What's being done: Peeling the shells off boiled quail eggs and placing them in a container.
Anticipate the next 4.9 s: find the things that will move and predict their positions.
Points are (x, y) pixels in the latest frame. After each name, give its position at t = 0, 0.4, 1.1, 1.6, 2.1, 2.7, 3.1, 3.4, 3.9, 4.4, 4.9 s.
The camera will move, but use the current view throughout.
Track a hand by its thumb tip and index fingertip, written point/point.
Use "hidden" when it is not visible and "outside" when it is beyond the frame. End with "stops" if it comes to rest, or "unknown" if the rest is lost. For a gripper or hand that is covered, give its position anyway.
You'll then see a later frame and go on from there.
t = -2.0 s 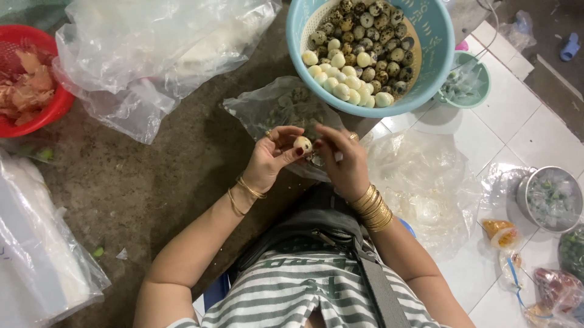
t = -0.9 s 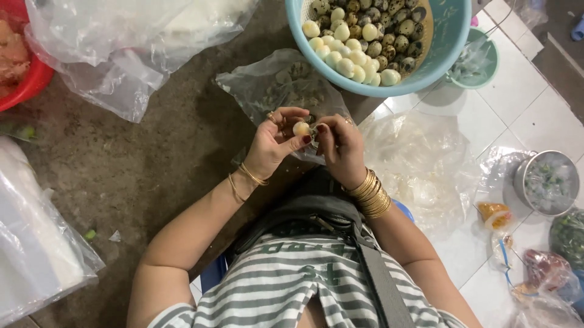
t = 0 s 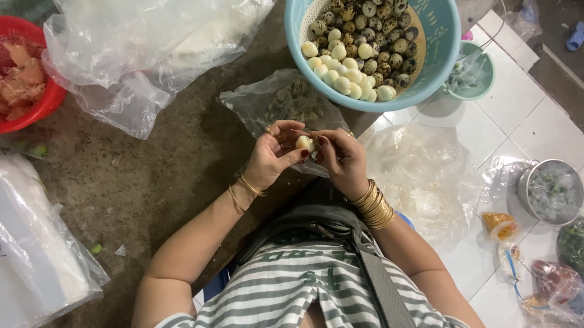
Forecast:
quail egg: hidden hidden hidden hidden (263, 109) (303, 144) (309, 149) (311, 148) (308, 143) (310, 142) (307, 136)
left hand: (307, 151)/(300, 126) (302, 142)/(293, 119) (402, 55)/(383, 61) (372, 0)/outside (266, 116)/(263, 96) (298, 150)/(304, 141) (315, 158)/(314, 142) (313, 156)/(313, 138) (308, 149)/(308, 135) (314, 154)/(307, 133) (311, 145)/(308, 127)
right hand: (325, 137)/(314, 134) (324, 132)/(325, 123) (325, 148)/(325, 143) (326, 155)/(336, 152) (337, 136)/(339, 142) (316, 144)/(310, 141) (321, 145)/(315, 144) (332, 133)/(326, 136) (318, 139)/(312, 134) (324, 133)/(317, 133) (317, 135)/(314, 132)

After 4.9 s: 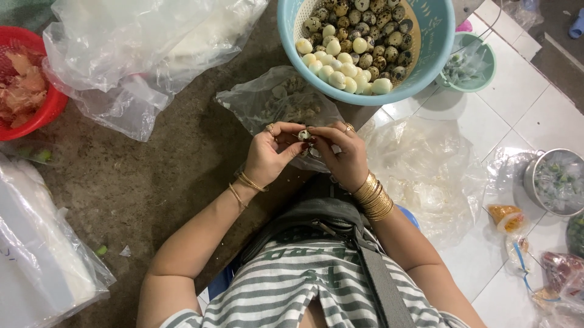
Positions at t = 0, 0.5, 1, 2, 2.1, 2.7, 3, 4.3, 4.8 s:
quail egg: (304, 136) (307, 141) (304, 136) (308, 141) (306, 140) (305, 143) (306, 145) (297, 132) (343, 98)
left hand: (308, 145)/(305, 128) (314, 153)/(310, 126) (307, 145)/(297, 116) (310, 150)/(304, 122) (308, 149)/(301, 120) (310, 153)/(304, 116) (307, 150)/(306, 124) (295, 136)/(295, 116) (379, 83)/(364, 71)
right hand: (314, 135)/(311, 132) (317, 134)/(315, 134) (319, 129)/(315, 132) (322, 124)/(316, 120) (322, 124)/(315, 120) (311, 132)/(308, 127) (318, 123)/(317, 119) (331, 121)/(326, 121) (318, 142)/(316, 128)

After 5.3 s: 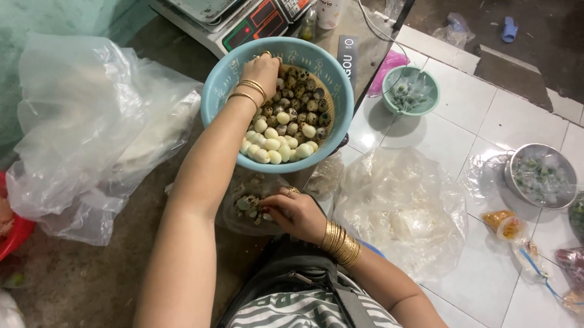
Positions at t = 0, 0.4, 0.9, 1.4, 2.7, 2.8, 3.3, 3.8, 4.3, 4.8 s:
left hand: (270, 80)/(276, 71) (279, 76)/(277, 69) (244, 210)/(246, 197) (254, 220)/(251, 206) (247, 213)/(243, 203) (247, 212)/(242, 202) (250, 216)/(246, 207) (253, 213)/(240, 205) (249, 219)/(244, 200) (244, 220)/(246, 210)
right hand: (268, 208)/(261, 203) (266, 204)/(260, 200) (257, 205)/(249, 204) (260, 208)/(255, 209) (263, 199)/(263, 198) (258, 203)/(260, 202) (269, 193)/(267, 193) (253, 208)/(251, 205) (266, 191)/(265, 190) (271, 187)/(268, 189)

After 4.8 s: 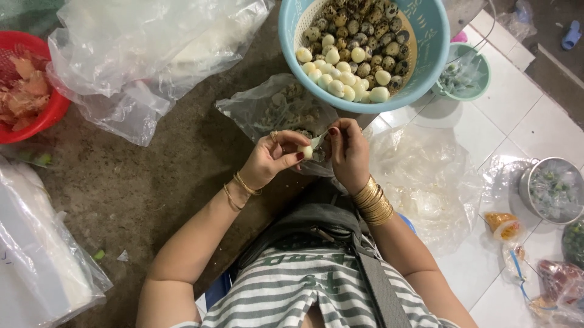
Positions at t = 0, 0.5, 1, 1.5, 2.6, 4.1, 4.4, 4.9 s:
quail egg: (306, 151) (298, 146) (299, 140) (303, 146) (303, 143) hidden (356, 63) (356, 63)
quail egg: hidden hidden hidden hidden hidden hidden (350, 76) (303, 135)
left hand: (304, 154)/(307, 144) (301, 149)/(303, 131) (301, 147)/(299, 126) (302, 146)/(303, 127) (301, 140)/(302, 135) (401, 40)/(399, 36) (346, 86)/(346, 73) (300, 147)/(302, 130)
right hand: (335, 128)/(331, 130) (352, 126)/(346, 128) (310, 137)/(309, 134) (326, 128)/(320, 129) (314, 136)/(309, 132) (321, 145)/(327, 145) (323, 133)/(324, 132) (312, 142)/(309, 132)

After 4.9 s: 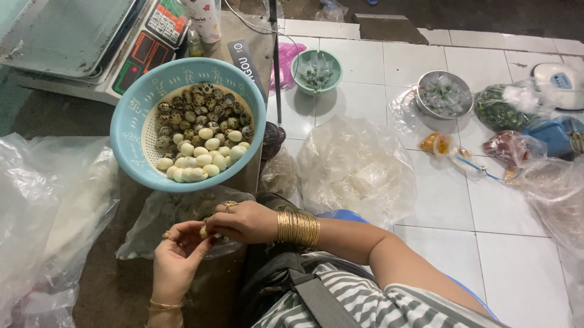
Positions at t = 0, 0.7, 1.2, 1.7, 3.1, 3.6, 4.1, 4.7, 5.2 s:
quail egg: (205, 231) (203, 226) (209, 226) (201, 223) (197, 224) (173, 177) hidden hidden hidden
quail egg: hidden hidden hidden hidden hidden hidden hidden (151, 130) (175, 241)
left hand: (212, 241)/(205, 226) (211, 231)/(197, 223) (217, 229)/(204, 223) (200, 228)/(190, 211) (201, 227)/(199, 215) (188, 180)/(177, 169) (168, 127)/(176, 121) (151, 140)/(151, 120) (175, 246)/(174, 236)
right hand: (214, 232)/(207, 226) (214, 211)/(221, 213) (218, 212)/(216, 215) (210, 217)/(201, 214) (211, 213)/(207, 211) (212, 224)/(210, 221) (214, 230)/(210, 226) (209, 226)/(208, 222) (193, 247)/(174, 233)

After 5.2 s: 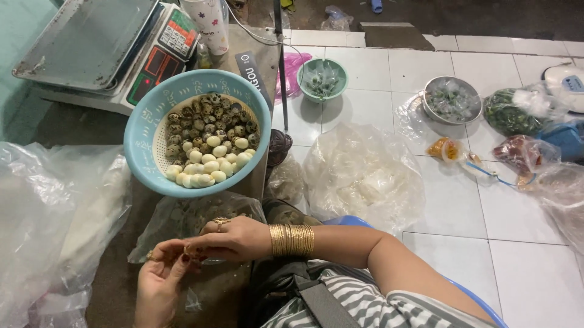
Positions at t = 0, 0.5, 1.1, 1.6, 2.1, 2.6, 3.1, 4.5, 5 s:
quail egg: (189, 251) (182, 259) (209, 234) (200, 233) (206, 232) (194, 235) (201, 237) (193, 236) (193, 230)
left hand: (188, 255)/(187, 245) (182, 262)/(175, 257) (215, 241)/(204, 225) (209, 239)/(194, 234) (210, 237)/(196, 226) (207, 236)/(191, 230) (214, 239)/(197, 229) (184, 238)/(188, 227) (194, 235)/(193, 226)
right hand: (206, 256)/(188, 243) (200, 255)/(188, 245) (211, 219)/(210, 221) (209, 224)/(198, 218) (215, 215)/(203, 219) (202, 237)/(192, 226) (212, 221)/(201, 224) (207, 213)/(208, 218) (201, 227)/(190, 223)

